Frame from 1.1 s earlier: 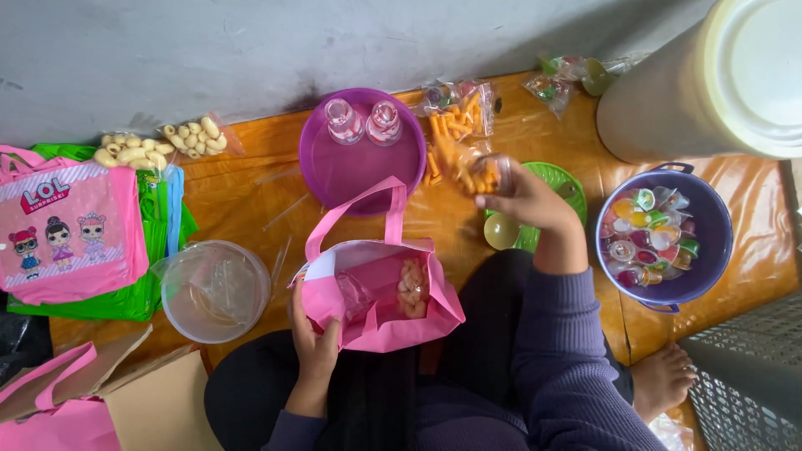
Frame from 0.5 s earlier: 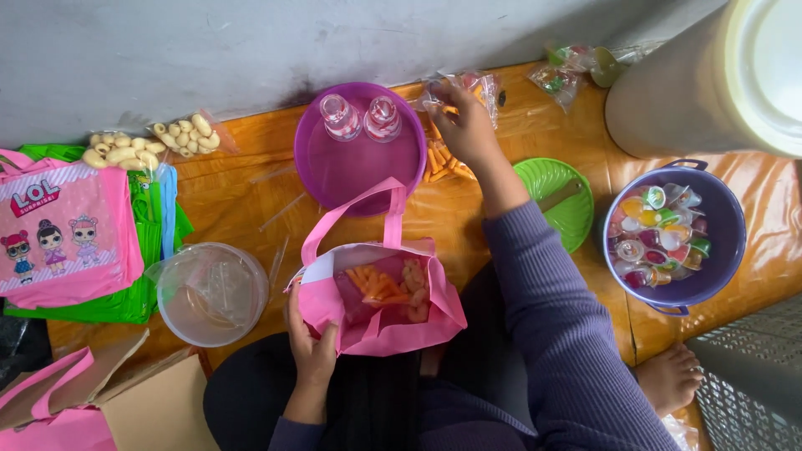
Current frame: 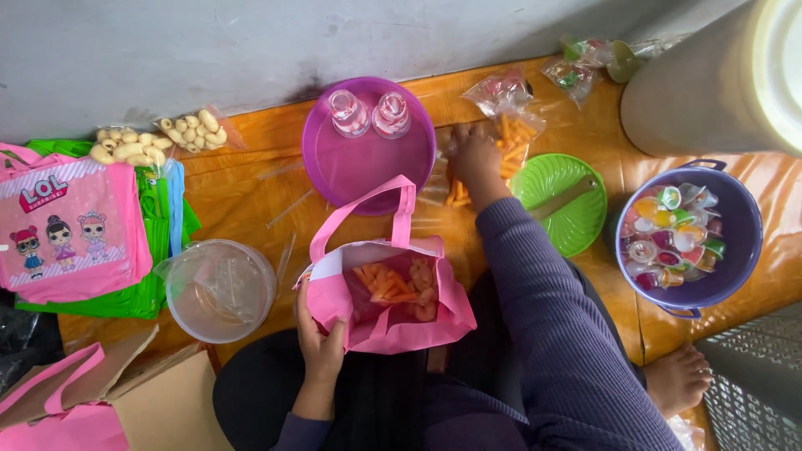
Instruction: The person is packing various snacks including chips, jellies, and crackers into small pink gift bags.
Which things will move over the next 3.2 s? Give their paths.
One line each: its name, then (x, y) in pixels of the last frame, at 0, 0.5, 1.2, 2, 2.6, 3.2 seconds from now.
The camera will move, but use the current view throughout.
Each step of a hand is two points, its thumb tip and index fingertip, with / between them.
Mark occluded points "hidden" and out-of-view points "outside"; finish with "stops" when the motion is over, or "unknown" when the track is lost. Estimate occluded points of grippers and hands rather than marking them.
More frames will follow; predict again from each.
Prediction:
pink gift bag: (388, 297) (387, 308) (385, 316) (392, 339) (388, 345) (381, 343)
clear packet of orange snack sticks: (385, 284) (384, 296) (401, 319) hidden hidden hidden
clear packet of jelly cups: (452, 165) (453, 252) (364, 321) hidden hidden hidden
left hand: (340, 319)/(306, 281) (341, 329)/(306, 290) (388, 361)/(379, 360) (393, 371)/(391, 369) (383, 360)/(382, 367) (347, 351)/(359, 349)
right hand: (457, 153)/(458, 135) (450, 240)/(439, 210) (386, 292)/(376, 279) (395, 350)/(394, 343) (395, 363)/(394, 355) (414, 373)/(393, 339)

